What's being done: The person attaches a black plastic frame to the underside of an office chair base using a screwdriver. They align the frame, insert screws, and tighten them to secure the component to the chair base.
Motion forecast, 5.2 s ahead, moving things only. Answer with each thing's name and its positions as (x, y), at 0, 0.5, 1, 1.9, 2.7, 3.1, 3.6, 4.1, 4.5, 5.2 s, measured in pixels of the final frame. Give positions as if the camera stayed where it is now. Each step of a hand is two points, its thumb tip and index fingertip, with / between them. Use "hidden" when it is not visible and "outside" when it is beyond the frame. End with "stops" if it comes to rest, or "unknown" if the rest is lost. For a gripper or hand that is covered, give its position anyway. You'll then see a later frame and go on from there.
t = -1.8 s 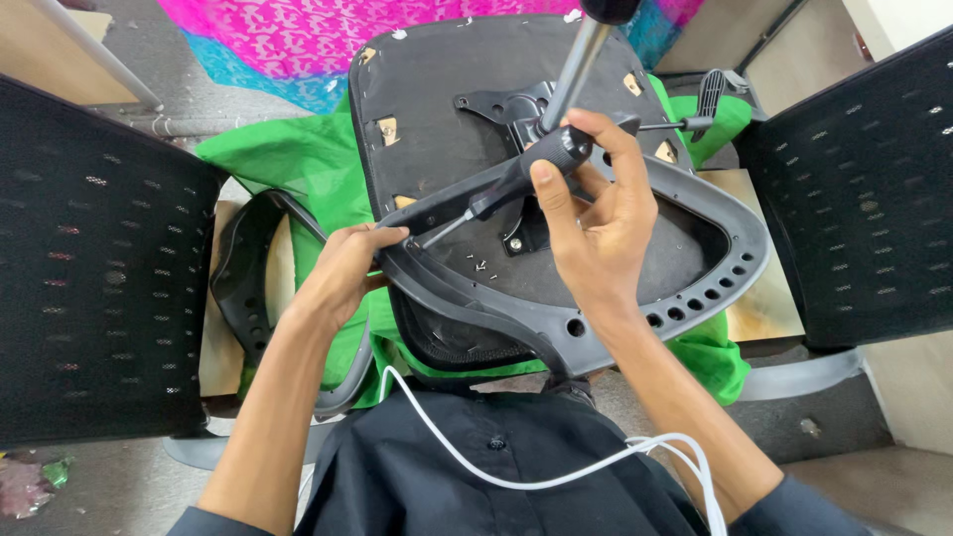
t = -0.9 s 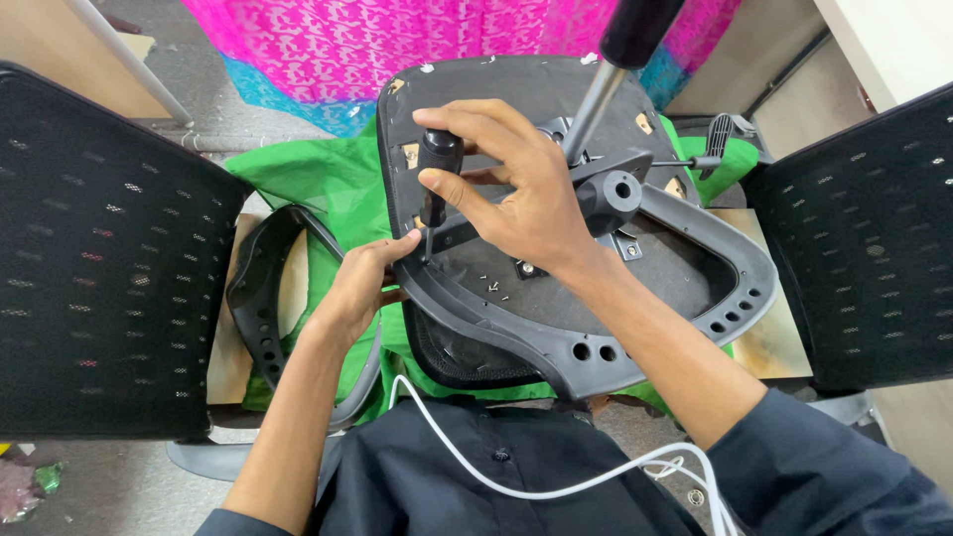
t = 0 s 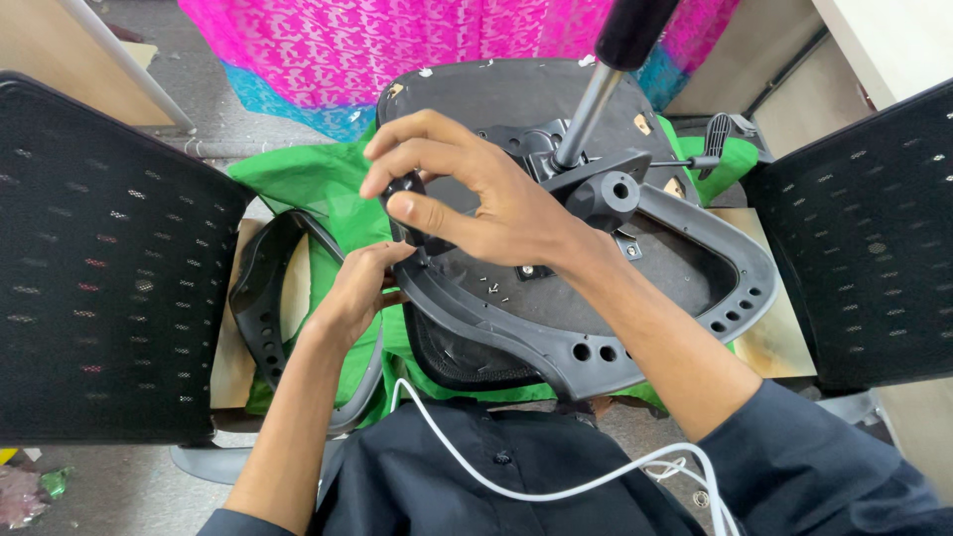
black-handled screwdriver: (408, 208) (406, 212) (406, 214) (425, 204) (445, 198) (442, 197) (436, 202) (474, 186) (563, 205) (614, 243)
small metal screw: hidden hidden hidden hidden hidden hidden hidden (427, 260) (484, 262) (502, 281)
left hand: (406, 246)/(417, 255) (407, 245)/(418, 256) (406, 245)/(417, 254) (410, 240)/(419, 254) (415, 237)/(419, 259) (415, 235)/(421, 256) (414, 236)/(419, 254) (414, 237)/(420, 256) (422, 236)/(404, 219) (505, 292)/(506, 269)
right hand: (394, 211)/(370, 191) (403, 192)/(375, 191) (406, 207)/(376, 192) (413, 210)/(399, 177) (466, 186)/(418, 146) (431, 201)/(412, 157) (419, 223)/(409, 169) (492, 182)/(481, 121) (595, 194)/(612, 139) (671, 231)/(690, 190)

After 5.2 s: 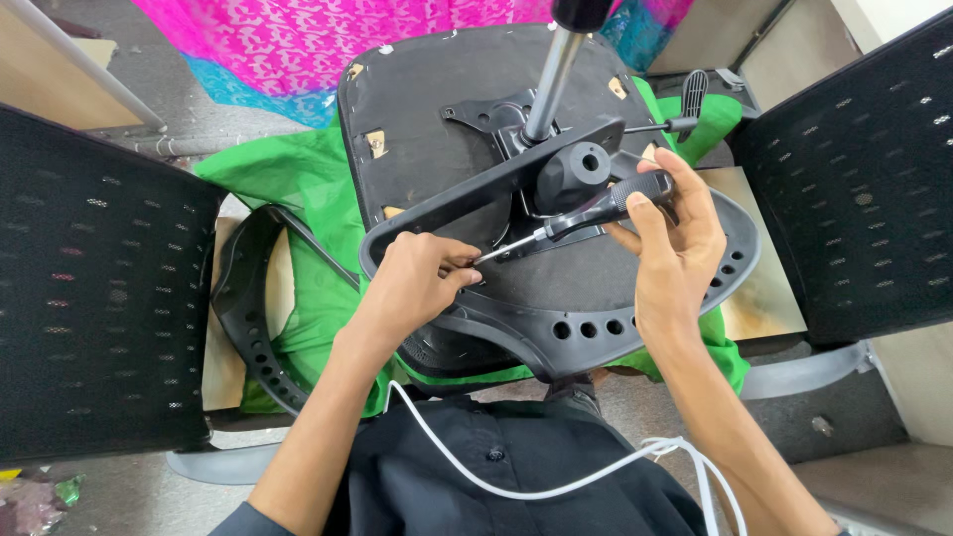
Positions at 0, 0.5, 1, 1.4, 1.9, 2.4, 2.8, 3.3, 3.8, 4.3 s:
black-handled screwdriver: (581, 217) (600, 220) (615, 254) (647, 296) (657, 363) (650, 369) (657, 376) (660, 361) (638, 378) (511, 368)
black perforated armrest frame: (561, 314) (561, 314) (561, 314) (548, 308) (544, 308) (537, 306) (539, 299) (526, 292) (413, 336) (297, 378)
small metal screw: (475, 264) (480, 247) (460, 208) (444, 176) stops
left hand: (476, 276)/(475, 252) (458, 264)/(469, 241) (458, 244)/(462, 221) (402, 267)/(306, 242) (491, 312)/(428, 319) (495, 315)/(487, 311) (494, 302)/(482, 303) (462, 316)/(457, 312) (289, 355)/(293, 338) (147, 359)/(168, 338)
right hand: (638, 200)/(656, 154) (669, 205)/(690, 175) (688, 244)/(694, 226) (732, 284)/(707, 276) (646, 286)/(684, 281) (648, 303)/(659, 311) (657, 302)/(668, 310) (669, 287)/(679, 295) (676, 285)/(581, 287) (505, 276)/(430, 337)

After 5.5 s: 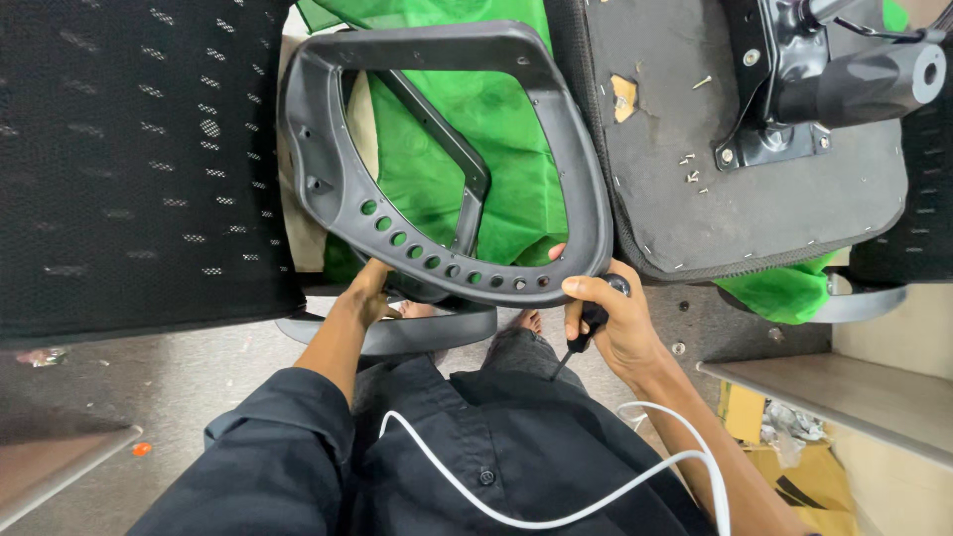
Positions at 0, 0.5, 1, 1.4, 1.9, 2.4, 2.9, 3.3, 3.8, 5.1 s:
black-handled screwdriver: (587, 328) (604, 327) (617, 335) (573, 336) (474, 336) (465, 344) (525, 334) (624, 372) (820, 390) outside
black perforated armrest frame: (410, 235) (424, 214) (459, 205) (445, 221) (407, 249) (370, 249) (366, 242) stops
black perforated armrest frame: (345, 253) (349, 233) (306, 205) (253, 234) (193, 257) (239, 252) (215, 247) (324, 223) (555, 207) (663, 256)
left hand: (400, 258)/(404, 263) (395, 259)/(380, 263) (362, 272)/(333, 261) (305, 347)/(263, 355) (275, 390)/(234, 380) (292, 396)/(260, 376) (294, 403)/(280, 356) (391, 369)/(391, 322) (607, 386)/(597, 352) (757, 302)/(742, 299)
right hand: (574, 282)/(555, 259) (596, 280)/(579, 256) (608, 281)/(594, 253) (551, 264)/(546, 243) (460, 275)/(463, 261) (449, 283)/(456, 295) (523, 234)/(507, 257) (591, 282)/(579, 267) (853, 332)/(841, 282) (942, 251)/outside

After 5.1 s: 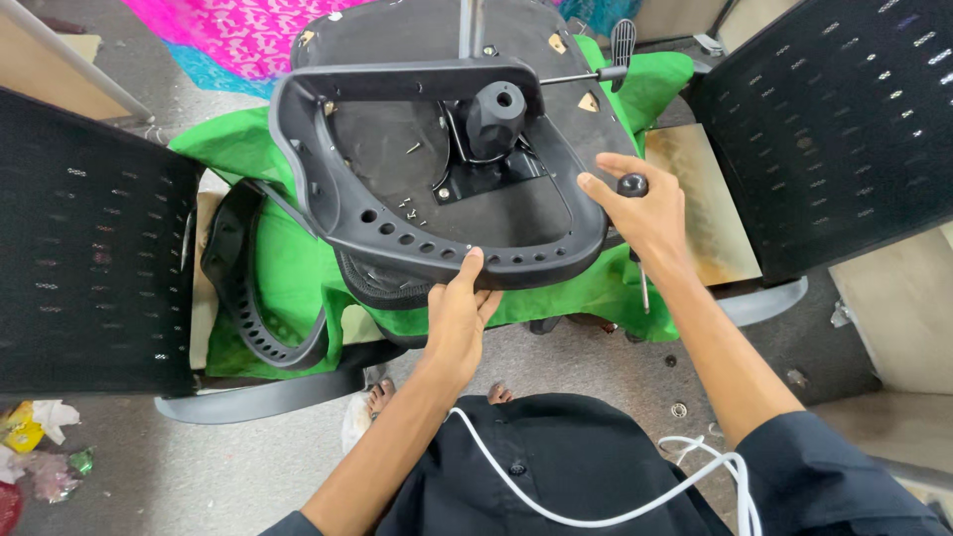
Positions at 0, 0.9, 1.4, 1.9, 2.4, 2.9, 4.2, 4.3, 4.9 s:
black-handled screwdriver: (637, 238) (590, 132) (487, 141) (472, 142) (461, 159) (443, 185) (483, 170) (489, 164) (494, 157)
black perforated armrest frame: (417, 243) (416, 237) (394, 230) stops
left hand: (475, 254)/(488, 260) (466, 256)/(465, 241) (478, 288)/(470, 246) (481, 286)/(470, 253) (452, 266)/(470, 251) (467, 256)/(471, 260) (468, 242)/(471, 258) stops
right hand: (583, 180)/(604, 157) (562, 126)/(601, 77) (484, 103)/(487, 52) (460, 109)/(454, 66) (450, 53)/(436, 117) (405, 134)/(399, 151) (486, 95)/(465, 114) (490, 76)/(463, 112) (516, 88)/(477, 108)

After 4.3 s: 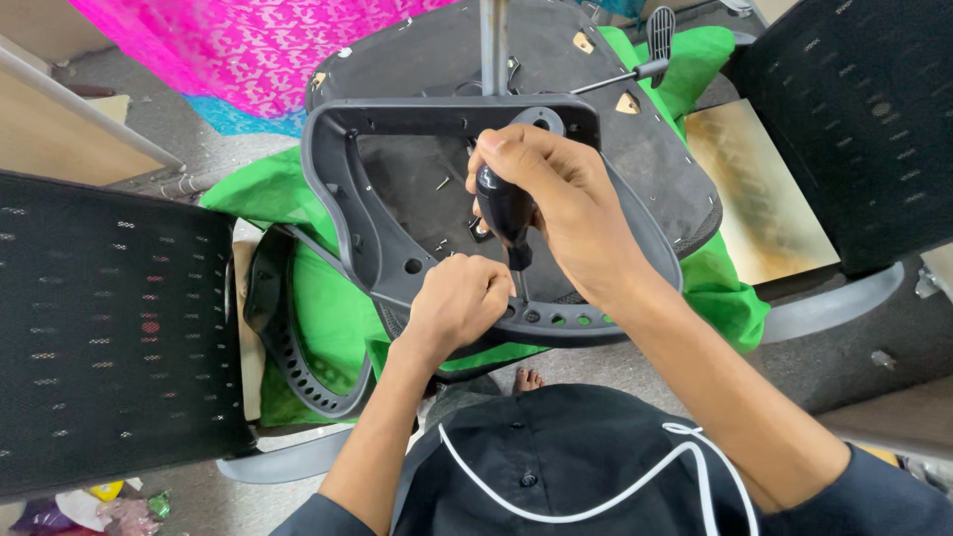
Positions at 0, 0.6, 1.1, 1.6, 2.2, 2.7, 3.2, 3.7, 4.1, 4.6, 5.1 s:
black-handled screwdriver: (511, 226) (514, 225) (517, 216) (508, 233) (513, 230) (520, 222) (520, 219) (520, 225) (529, 220) (526, 223) (535, 224)
right hand: (499, 138)/(477, 176) (528, 157)/(490, 172) (548, 131)/(497, 143) (492, 197)/(484, 176) (495, 210)/(499, 179) (542, 169)/(505, 174) (548, 160)/(501, 166) (524, 191)/(517, 170) (564, 154)/(521, 167) (558, 171)/(518, 168) (544, 179)/(535, 167)

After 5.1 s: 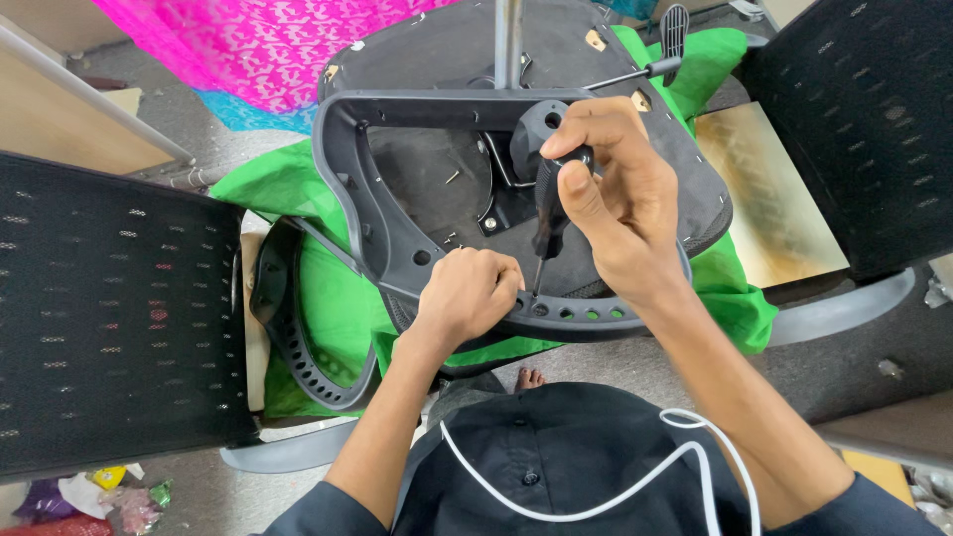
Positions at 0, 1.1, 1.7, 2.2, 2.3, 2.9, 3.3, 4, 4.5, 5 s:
black-handled screwdriver: (554, 216) (556, 208) (552, 205) (556, 212) (556, 214) (559, 214) (569, 204) (574, 205) (565, 206) (567, 215)
left hand: (510, 276)/(514, 289) (512, 277)/(518, 292) (514, 276)/(518, 289) (511, 275)/(521, 286) (512, 276)/(521, 285) (516, 286)/(521, 286) (516, 291)/(525, 283) (512, 292)/(529, 282) (509, 299)/(528, 285) (510, 300)/(529, 286)
right hand: (565, 170)/(555, 158) (597, 144)/(554, 154) (589, 155)/(546, 122) (559, 181)/(558, 151) (567, 176)/(559, 147) (561, 184)/(563, 154) (612, 170)/(589, 140) (616, 173)/(587, 143) (595, 186)/(577, 152) (566, 196)/(578, 161)

